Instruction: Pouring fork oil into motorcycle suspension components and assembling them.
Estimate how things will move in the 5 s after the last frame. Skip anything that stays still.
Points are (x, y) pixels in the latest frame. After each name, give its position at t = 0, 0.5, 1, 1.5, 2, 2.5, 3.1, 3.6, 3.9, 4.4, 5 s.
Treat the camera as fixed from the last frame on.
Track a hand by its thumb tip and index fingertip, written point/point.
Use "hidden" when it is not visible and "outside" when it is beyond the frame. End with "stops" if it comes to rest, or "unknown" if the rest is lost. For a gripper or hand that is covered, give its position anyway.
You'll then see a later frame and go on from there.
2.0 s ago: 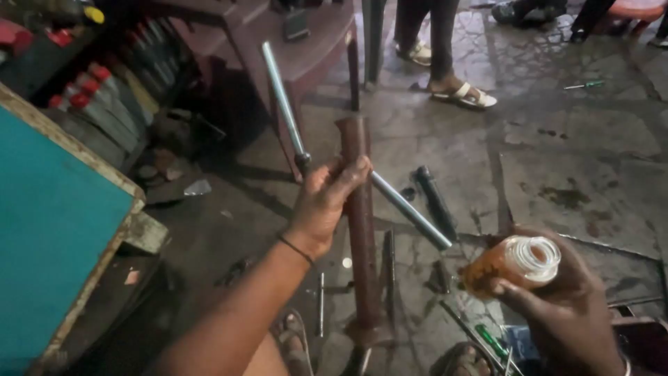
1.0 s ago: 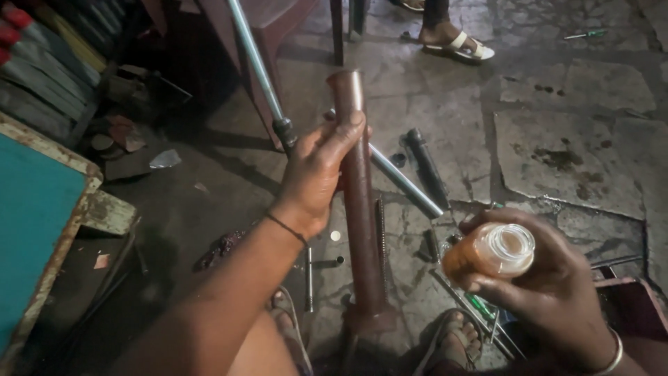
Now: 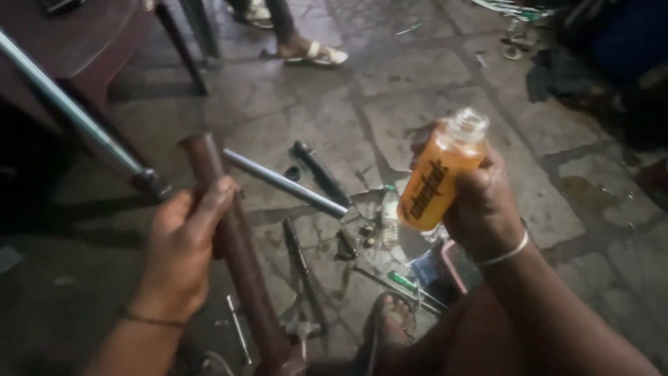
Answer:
reddish-brown measuring cylinder: (240, 256) (305, 215) (319, 216) (302, 209) (304, 202) (308, 205) (245, 216) (208, 225) (191, 237) (190, 250) (219, 255)
fork oil bottle with yellow label: (440, 175) (410, 179) (354, 167) (351, 154) (358, 153) (358, 158) (363, 172) (355, 180) (365, 192) (382, 231) (386, 159)
left hand: (222, 185)/(231, 198) (336, 220)/(312, 191) (370, 226)/(329, 183) (356, 226)/(318, 174) (359, 224)/(316, 167) (352, 218)/(320, 167) (226, 179)/(241, 146) (107, 137)/(170, 154) (61, 138)/(155, 155) (61, 150)/(165, 156) (161, 168)/(230, 162)
right hand: (472, 178)/(432, 131) (393, 180)/(423, 130) (361, 145)/(351, 116) (376, 192)/(351, 91) (378, 197)/(365, 90) (372, 197)/(362, 99) (360, 208)/(361, 130) (356, 218)/(368, 118) (363, 227)/(373, 139) (385, 274)/(381, 190) (380, 208)/(385, 112)

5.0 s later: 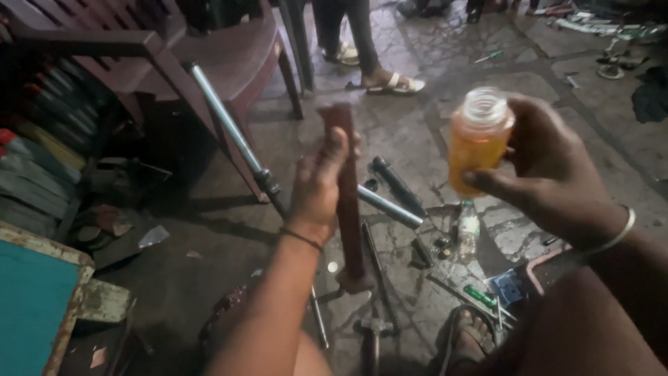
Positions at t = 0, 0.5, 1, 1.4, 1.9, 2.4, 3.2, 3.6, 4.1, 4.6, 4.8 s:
reddish-brown measuring cylinder: (349, 204) (382, 171) (387, 173) (383, 173) (383, 181) (384, 182) (390, 180) stops
fork oil bottle with yellow label: (478, 144) (465, 110) (451, 117) (449, 116) (445, 108) (448, 98) (455, 95) (455, 95) (456, 97) stops
left hand: (333, 135)/(358, 145) (412, 166)/(402, 148) (414, 170)/(404, 148) (411, 169)/(390, 138) (412, 167)/(396, 140) (407, 163)/(393, 135) (418, 160)/(402, 130) (417, 159)/(399, 130) (418, 159)/(405, 139) stops
right hand: (471, 181)/(479, 111) (460, 143)/(462, 80) (445, 142)/(437, 87) (448, 139)/(436, 91) (444, 129)/(432, 82) (452, 115)/(441, 71) (458, 114)/(444, 66) (459, 109)/(451, 73) (463, 115)/(447, 75) stops

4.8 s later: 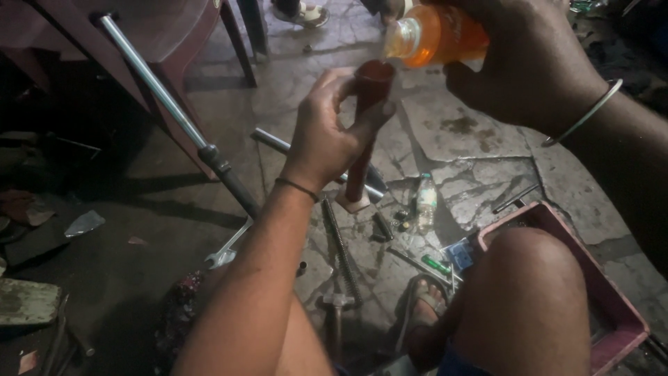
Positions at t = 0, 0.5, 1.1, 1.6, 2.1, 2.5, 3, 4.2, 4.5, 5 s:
reddish-brown measuring cylinder: (364, 139) (364, 139) (367, 141) (369, 138) (370, 138) (373, 140) (376, 138) (350, 121) (335, 123) (314, 139)
fork oil bottle with yellow label: (439, 35) (440, 29) (445, 29) (447, 30) (445, 31) (446, 35) (445, 41) (401, 318) (391, 355) (422, 286)
left hand: (395, 112)/(377, 88) (397, 112)/(381, 91) (399, 112)/(383, 92) (401, 113)/(386, 90) (403, 114)/(387, 91) (404, 114)/(389, 93) (407, 113)/(393, 92) (359, 64)/(345, 59) (330, 62)/(319, 74) (320, 87)/(312, 84)
right hand: (448, 59)/(435, 2) (451, 49)/outside (458, 58)/(455, 2) (458, 63)/(453, 5) (462, 61)/(455, 11) (461, 65)/(462, 11) (461, 73)/(464, 25) (403, 336)/(391, 285) outside/(384, 339) (417, 313)/(416, 253)

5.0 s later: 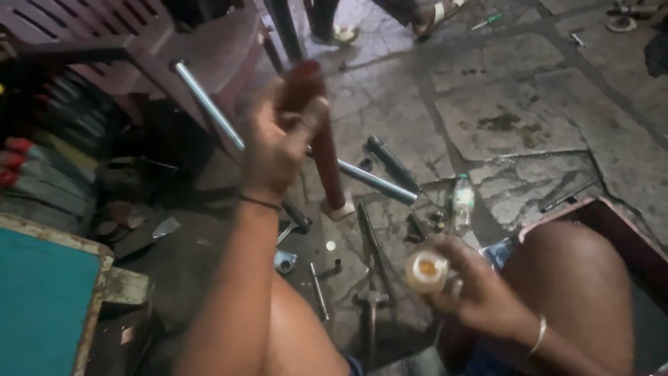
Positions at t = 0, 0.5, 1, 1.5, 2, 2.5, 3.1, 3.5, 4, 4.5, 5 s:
reddish-brown measuring cylinder: (322, 144) (339, 168) (334, 179) (336, 177) (335, 179) (335, 179) (333, 181) stops
fork oil bottle with yellow label: (430, 274) (411, 75) (383, 85) (379, 75) (380, 80) (377, 76) (376, 71) (374, 73) (370, 79) stops
left hand: (321, 103)/(320, 102) (358, 140)/(352, 119) (361, 154)/(353, 130) (358, 154)/(352, 132) (355, 151)/(349, 130) (352, 152)/(345, 127) (351, 154)/(344, 128) (348, 151)/(343, 127) (348, 149)/(342, 124) stops
right hand: (427, 299)/(424, 244) (402, 103)/(391, 46) (392, 100)/(365, 65) (387, 90)/(361, 55) (384, 92)/(359, 58) (383, 87)/(361, 55) (386, 83)/(356, 50) (381, 85)/(353, 53) (380, 93)/(351, 59) (380, 87)/(353, 60) (384, 88)/(353, 61)

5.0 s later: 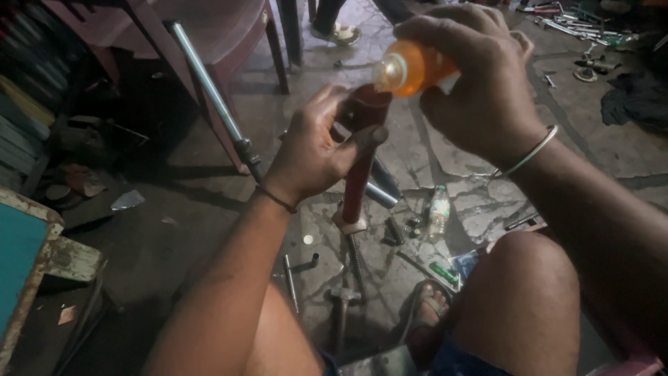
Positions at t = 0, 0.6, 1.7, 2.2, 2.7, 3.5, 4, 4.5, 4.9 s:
right hand: (428, 79)/(406, 44) (429, 77)/(411, 41) (434, 85)/(425, 51) (431, 85)/(426, 53) unknown

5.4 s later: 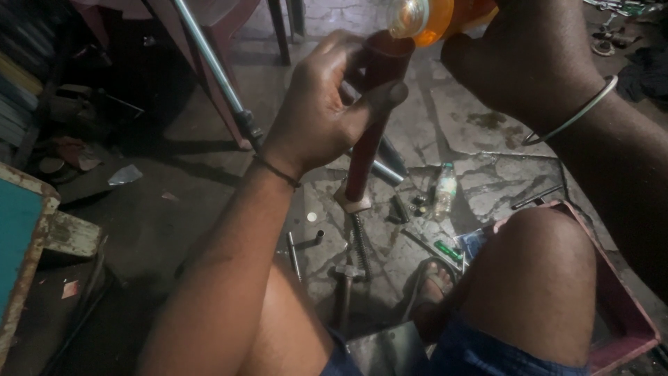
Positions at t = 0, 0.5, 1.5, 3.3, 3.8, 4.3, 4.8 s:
reddish-brown measuring cylinder: (369, 125) (370, 126) (341, 93) hidden hidden (297, 126) (299, 126)
fork oil bottle with yellow label: (440, 16) (442, 15) (458, 46) (381, 205) (386, 215) (411, 213) (381, 182)
left hand: (405, 93)/(394, 58) (405, 94)/(393, 57) (339, 40)/(338, 26) unknown
right hand: (446, 39)/(448, 0) (447, 39)/outside (450, 68)/(463, 12) (385, 202)/(388, 186) (389, 219)/(390, 194) (406, 225)/(418, 194) (370, 183)/(387, 171)

